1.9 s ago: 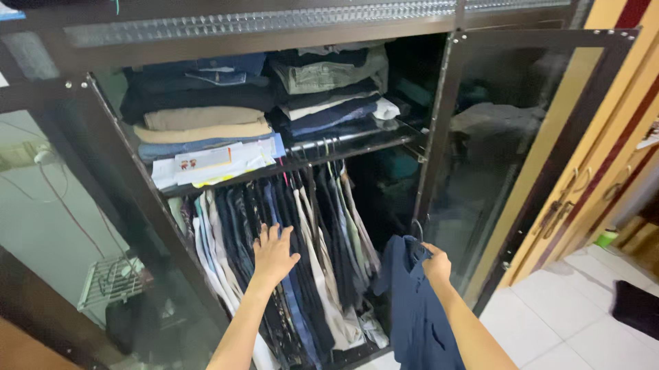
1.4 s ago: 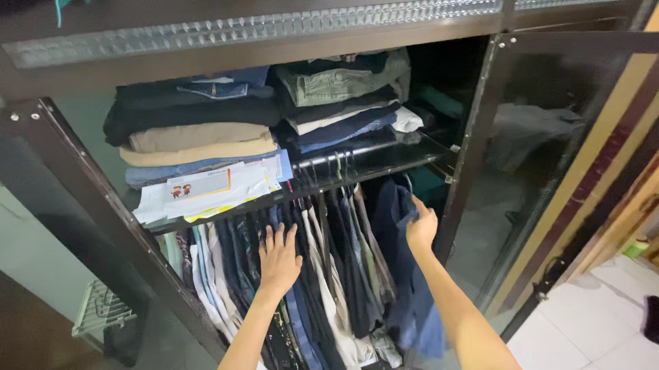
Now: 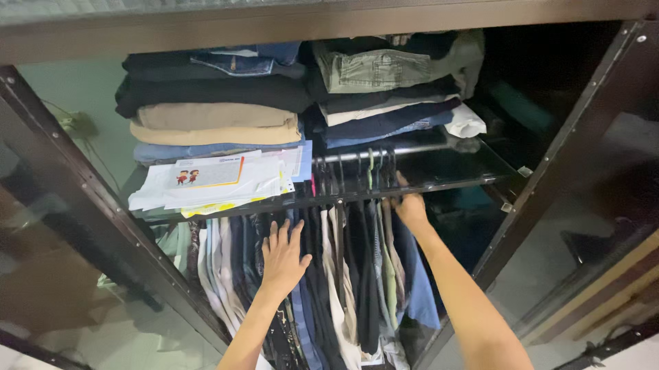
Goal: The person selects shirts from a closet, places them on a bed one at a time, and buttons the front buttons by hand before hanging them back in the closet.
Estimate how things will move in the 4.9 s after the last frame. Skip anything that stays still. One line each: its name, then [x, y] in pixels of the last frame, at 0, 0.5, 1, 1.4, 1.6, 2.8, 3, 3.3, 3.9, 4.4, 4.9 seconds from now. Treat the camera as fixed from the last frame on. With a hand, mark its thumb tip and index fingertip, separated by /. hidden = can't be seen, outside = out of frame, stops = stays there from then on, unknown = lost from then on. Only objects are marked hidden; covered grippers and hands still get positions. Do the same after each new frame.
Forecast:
blue shirt on a hanger: [414, 265] [429, 254] [412, 267] [411, 262] [409, 263] [412, 277] [412, 277] [403, 276] stops
left hand: [309, 258]/[300, 221] [312, 257]/[304, 222] [313, 258]/[306, 224] [315, 259]/[309, 226] [316, 259]/[311, 227] [312, 258]/[307, 225] [309, 259]/[305, 225] [309, 266]/[304, 229] [317, 304]/[302, 250] outside outside
right hand: [389, 198]/[398, 172] [442, 213]/[438, 202] [396, 237]/[405, 209] [411, 271]/[414, 258] [415, 276]/[414, 270] [402, 229]/[406, 201] [406, 230]/[411, 203] [405, 239]/[423, 203] [460, 317]/[502, 261] outside unknown

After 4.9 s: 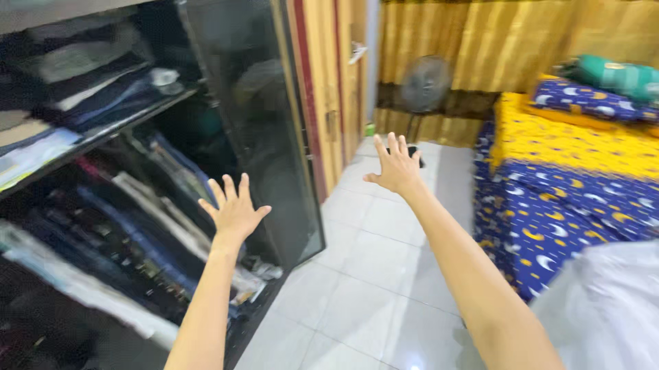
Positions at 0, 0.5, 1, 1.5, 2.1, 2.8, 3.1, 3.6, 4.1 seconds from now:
left hand: [269, 210]/[242, 175] [391, 216]/[371, 171] [632, 282]/[619, 221] outside outside outside outside outside outside
right hand: [365, 179]/[379, 134] [527, 216]/[564, 165] outside outside outside outside outside outside outside

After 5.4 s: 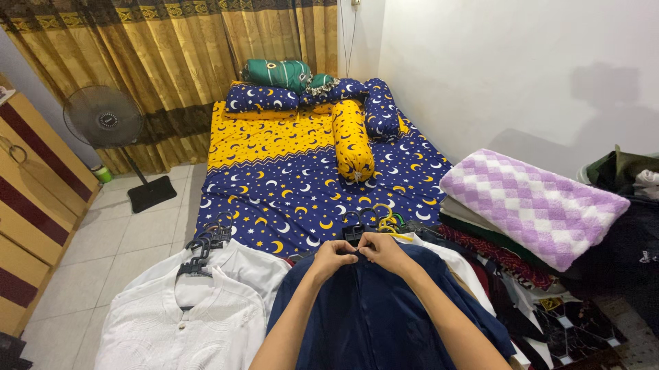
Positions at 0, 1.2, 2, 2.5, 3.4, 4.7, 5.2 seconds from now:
navy short-sleeved button-up shirt: [369, 324] [368, 326] [366, 325] [366, 324] [363, 323] [356, 336] [359, 352]
left hand: [357, 260]/[354, 254] [354, 256]/[355, 257] [356, 264]/[355, 259] [353, 261]/[353, 259] [349, 252]/[351, 256] [343, 319]/[341, 308] outside/[346, 351]
right hand: [361, 250]/[362, 251] [360, 258]/[361, 253] [361, 254]/[362, 254] [363, 255]/[362, 254] [367, 260]/[362, 251] [363, 299]/[364, 297] [354, 366]/[360, 356]

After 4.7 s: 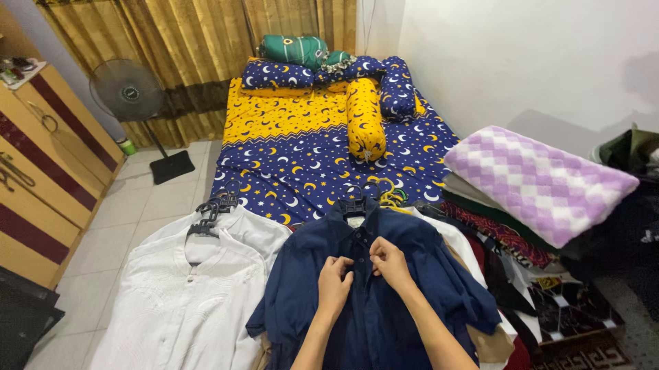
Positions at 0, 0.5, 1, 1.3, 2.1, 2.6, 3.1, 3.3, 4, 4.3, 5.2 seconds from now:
navy short-sleeved button-up shirt: [366, 295] [360, 320] [366, 322] [368, 320] [369, 315] [372, 310] [369, 311] [368, 312] stops
left hand: [351, 274]/[350, 264] [351, 316]/[352, 300] [362, 304]/[357, 301] [363, 298]/[360, 296] [367, 300]/[363, 294] [366, 292]/[364, 289] [365, 292]/[364, 289] [365, 297]/[363, 295] [361, 295]/[360, 292] [361, 296]/[361, 292] [363, 304]/[359, 304]
right hand: [372, 258]/[373, 256] [359, 313]/[365, 305] [369, 308]/[374, 308] [374, 305]/[375, 302] [374, 287]/[374, 288] [374, 284]/[374, 286] [372, 284]/[373, 286] [369, 286]/[371, 290] [369, 286]/[370, 292] [367, 283]/[371, 290] [364, 288]/[370, 294]

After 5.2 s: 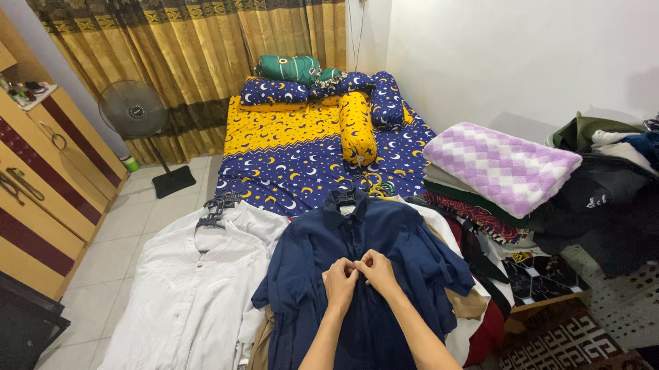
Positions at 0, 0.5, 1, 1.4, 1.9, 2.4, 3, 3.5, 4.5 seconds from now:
navy short-sleeved button-up shirt: [360, 283] [360, 280] [361, 279] [360, 281] [360, 281] [358, 280] [358, 282] [355, 284] [355, 297]
left hand: [356, 269]/[353, 270] [357, 266]/[354, 263] [353, 264]/[353, 264] [355, 268]/[353, 268] [355, 263]/[354, 267] [354, 265]/[352, 267] [353, 270]/[354, 266] [335, 280]/[336, 276] [359, 316]/[360, 312]
right hand: [357, 261]/[363, 265] [363, 260]/[366, 262] [360, 260]/[364, 261] [358, 262]/[362, 264] [359, 262]/[363, 265] [358, 261]/[360, 264] [363, 259]/[369, 263] [362, 266]/[366, 268] [355, 297]/[361, 300]

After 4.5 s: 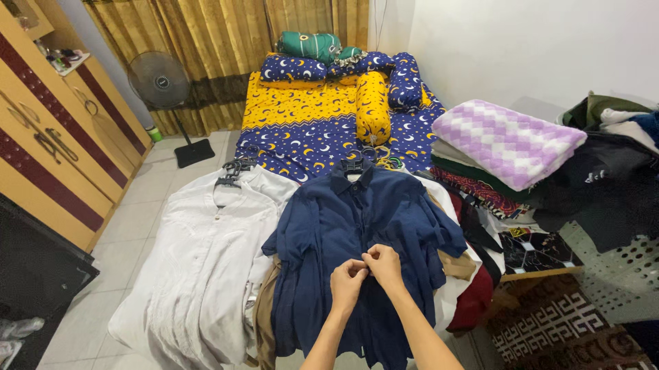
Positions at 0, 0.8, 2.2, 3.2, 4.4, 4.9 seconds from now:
navy short-sleeved button-up shirt: [362, 253] [364, 250] [360, 251] [360, 256] [356, 268] [352, 268]
left hand: [365, 268]/[366, 265] [361, 254]/[359, 254] [357, 256]/[355, 254] [345, 260]/[343, 255] [359, 309]/[359, 297] [352, 301]/[350, 299]
right hand: [362, 254]/[367, 257] [371, 253]/[372, 255] [361, 248]/[365, 253] [379, 253]/[381, 258] [368, 301]/[372, 303] [366, 297]/[367, 300]

